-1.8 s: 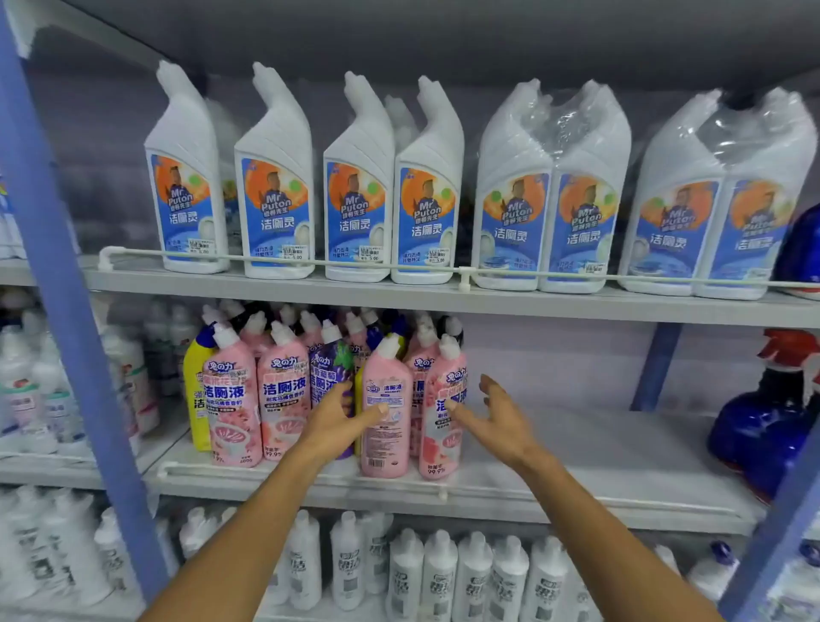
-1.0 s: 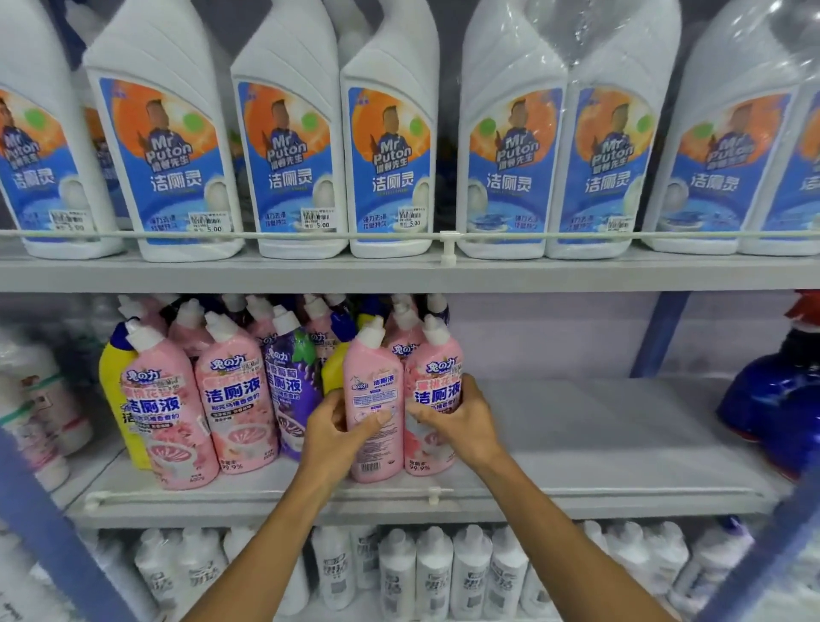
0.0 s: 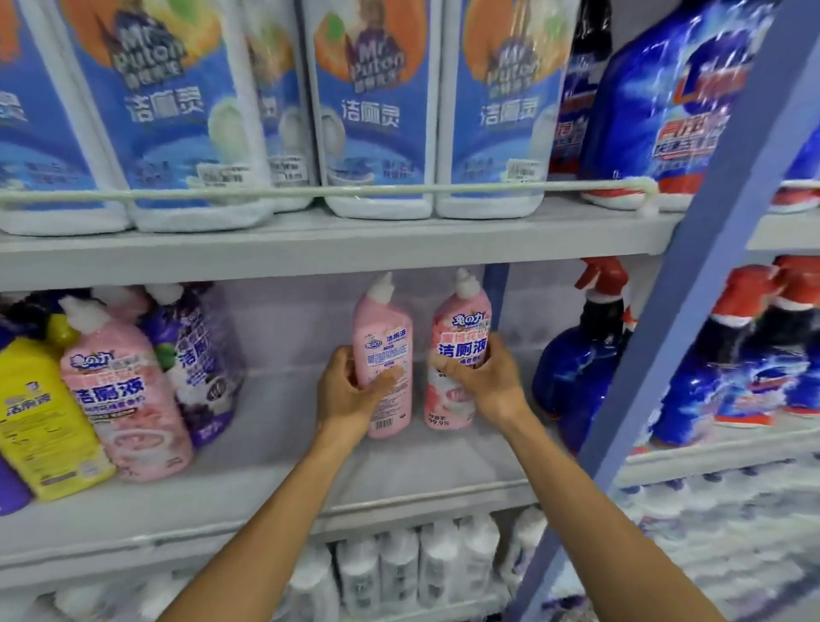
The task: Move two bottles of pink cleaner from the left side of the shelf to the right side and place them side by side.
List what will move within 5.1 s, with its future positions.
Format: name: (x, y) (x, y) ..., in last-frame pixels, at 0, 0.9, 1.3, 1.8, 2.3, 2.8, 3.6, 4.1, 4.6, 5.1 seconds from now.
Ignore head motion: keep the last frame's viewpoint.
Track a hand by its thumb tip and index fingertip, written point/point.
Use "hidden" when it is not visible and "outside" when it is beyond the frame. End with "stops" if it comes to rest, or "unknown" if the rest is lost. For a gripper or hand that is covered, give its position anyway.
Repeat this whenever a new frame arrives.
pink cleaner bottle: (383, 359) (409, 358) (395, 356) (395, 326) (394, 319) (397, 314) (397, 314) (399, 318) (401, 305) (401, 305)
pink cleaner bottle: (457, 353) (459, 349) (461, 351) (445, 322) (443, 316) (443, 312) (445, 311) (445, 314) (441, 306) (441, 306)
left hand: (399, 378)/(368, 365) (431, 396)/(399, 349) (415, 404)/(388, 363) (414, 358)/(380, 342) (412, 351)/(377, 337) (405, 352)/(380, 338) (406, 353)/(383, 336) (398, 348)/(381, 334) (287, 372)/(306, 372) (16, 460)/(72, 446)
right hand: (431, 361)/(460, 342) (440, 362)/(463, 337) (451, 386)/(468, 366) (446, 357)/(454, 331) (438, 340)/(451, 319) (443, 342)/(453, 324) (445, 337)/(451, 324) (453, 331)/(453, 325) (465, 361)/(451, 365) (299, 365)/(282, 369)

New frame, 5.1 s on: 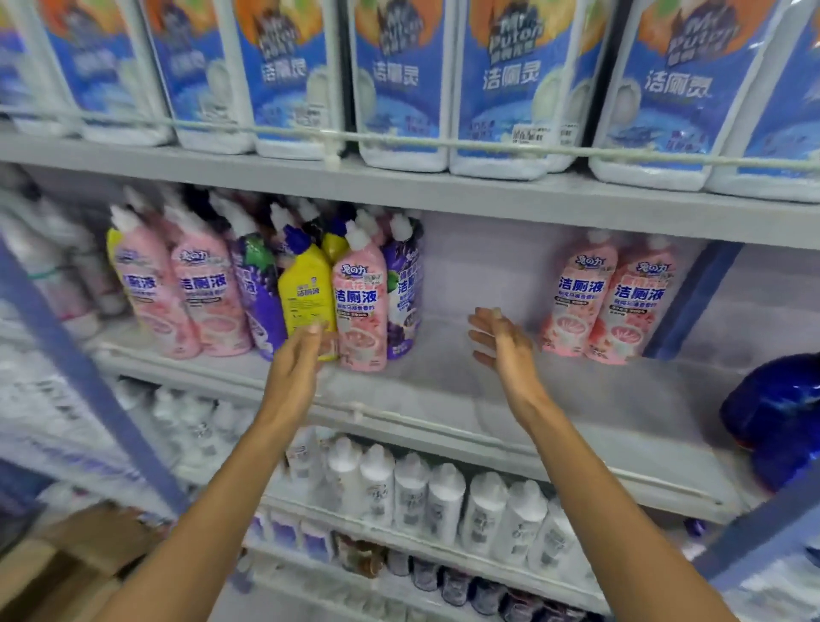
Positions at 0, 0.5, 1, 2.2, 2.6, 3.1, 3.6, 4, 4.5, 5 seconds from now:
pink cleaner bottle: (152, 285) (152, 285) (137, 285) (178, 277) (415, 316) (562, 335) (569, 329) (576, 316) (576, 308) (577, 305)
pink cleaner bottle: (360, 301) (360, 301) (360, 303) (386, 304) (526, 322) (639, 351) (638, 345) (641, 333) (639, 319) (637, 315)
left hand: (318, 322)/(337, 325) (76, 242)/(115, 266) (137, 269)/(125, 250) (196, 299)/(185, 265) (429, 335)/(412, 303) (591, 351)/(553, 327) (583, 345)/(561, 325) (588, 336)/(562, 316) (580, 329)/(564, 309) (581, 326)/(565, 306)
right hand: (494, 312)/(475, 313) (393, 238)/(378, 245) (351, 254)/(368, 252) (362, 298)/(379, 291) (517, 312)/(530, 305) (649, 349)/(654, 341) (634, 356)/(649, 344) (620, 352)/(646, 339) (618, 334)/(643, 327) (616, 330)/(637, 323)

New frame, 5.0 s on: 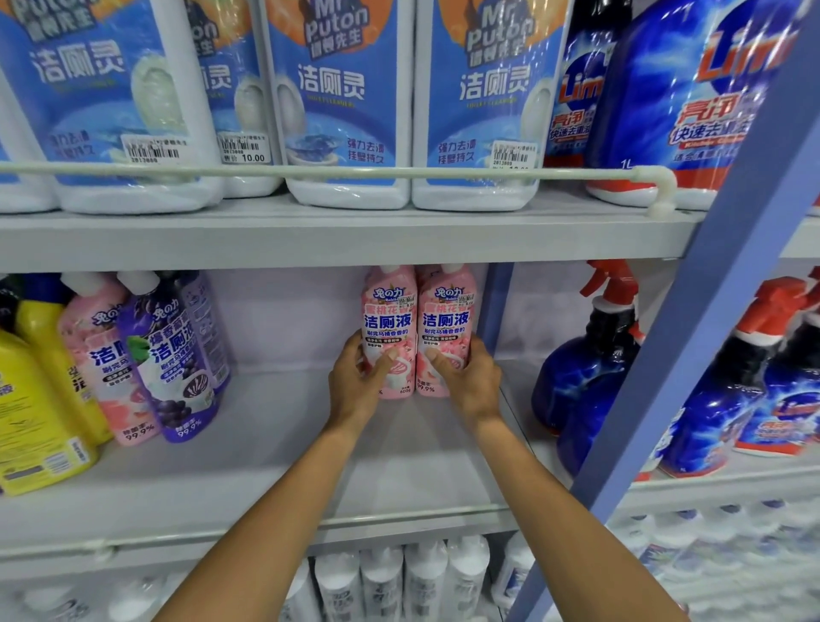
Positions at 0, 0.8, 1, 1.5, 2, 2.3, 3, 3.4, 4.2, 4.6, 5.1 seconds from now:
pink cleaner bottle: outside outside outside outside outside outside outside outside outside (142, 393) (347, 368)
pink cleaner bottle: (106, 360) (106, 360) (106, 360) (106, 360) (106, 360) (122, 356) (151, 352) (122, 391) (128, 382) (306, 377) (449, 368)
left hand: (394, 352)/(378, 332) (347, 345)/(362, 355) (283, 353)/(311, 359) outside outside outside outside outside outside (127, 423)/(114, 395) (356, 381)/(346, 363)
right hand: (426, 350)/(447, 337) (484, 338)/(464, 345) (501, 350)/(467, 358) (254, 414)/(240, 415) outside/(5, 353) (10, 270)/(53, 255) (39, 341)/(115, 311) (2, 403)/(59, 362) (4, 416)/(52, 395) (234, 396)/(267, 378) (402, 362)/(440, 348)

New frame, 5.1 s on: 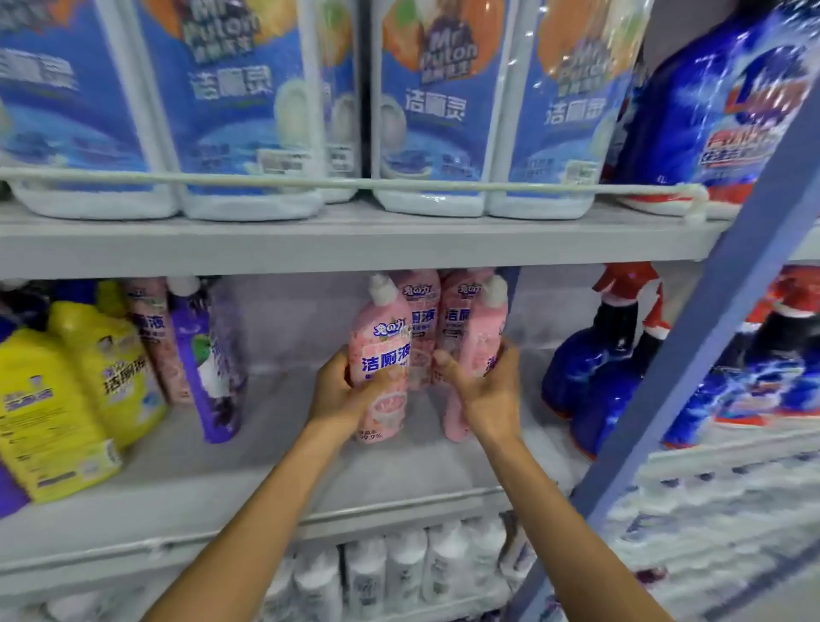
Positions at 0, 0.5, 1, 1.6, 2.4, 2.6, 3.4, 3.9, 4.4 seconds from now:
pink cleaner bottle: (381, 362) (385, 360) (403, 347) (413, 333) (415, 335) (414, 335) (421, 330) stops
pink cleaner bottle: (477, 359) (487, 360) (477, 345) (470, 330) (472, 331) (473, 332) (460, 343) stops
left hand: (398, 373)/(383, 357) (388, 381)/(381, 355) (412, 368)/(396, 344) (432, 353)/(408, 346) (428, 356)/(408, 347) (428, 357)/(405, 346) (212, 420)/(259, 418) outside outside
right hand: (439, 355)/(474, 341) (448, 370)/(485, 350) (460, 369)/(481, 346) (463, 362)/(479, 333) (464, 358)/(476, 332) (470, 353)/(476, 334) (464, 393)/(439, 388) (97, 449)/(100, 442) (74, 296)/(78, 287)

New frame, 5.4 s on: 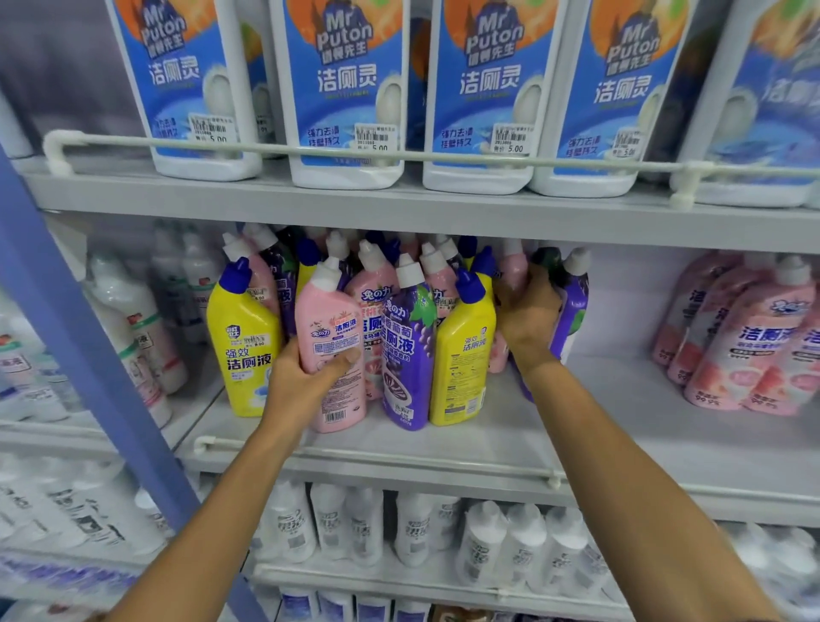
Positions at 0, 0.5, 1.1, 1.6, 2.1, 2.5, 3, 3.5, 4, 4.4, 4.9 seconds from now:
pink cleaner bottle: (331, 349) (341, 352) (351, 353) (475, 358) (705, 369) (758, 362) (790, 378) (755, 361) (759, 352) (768, 350) (768, 347)
pink cleaner bottle: (509, 305) (524, 343) (529, 352) (594, 348) outside outside outside outside outside outside outside
left hand: (354, 355)/(338, 341) (364, 362)/(350, 345) (374, 373)/(361, 354) (505, 397)/(483, 363) (748, 399)/(708, 372) (800, 392)/(760, 372) outside/(780, 375) (790, 412)/(737, 371) (793, 396)/(734, 373) (804, 393)/(739, 377) (796, 397)/(736, 373)
right hand: (501, 276)/(517, 278) (515, 331)/(541, 318) (498, 355)/(522, 344) (567, 363)/(576, 345) outside outside outside outside outside outside outside

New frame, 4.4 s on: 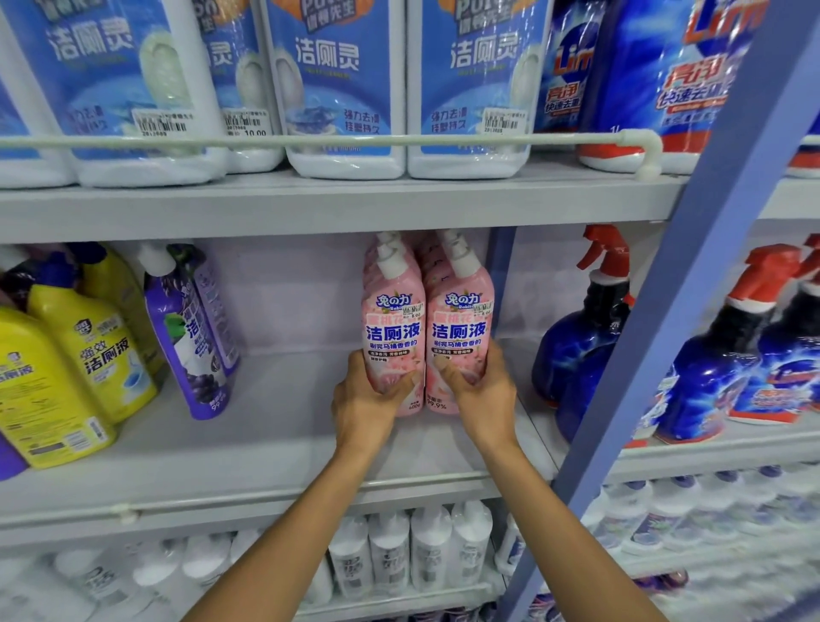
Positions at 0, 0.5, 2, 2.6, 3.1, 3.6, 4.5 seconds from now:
pink cleaner bottle: (459, 330) (458, 326) (299, 366) stops
yellow cleaner bottle with blue cap: (38, 385) (38, 385) (38, 385) (29, 383) (50, 391) (124, 385) outside
left hand: (421, 371)/(378, 362) (417, 376)/(376, 358) outside outside outside outside outside
right hand: (440, 362)/(469, 340) (438, 362)/(467, 339) outside outside/(21, 336) outside/(50, 355) (77, 366)/(132, 359) outside

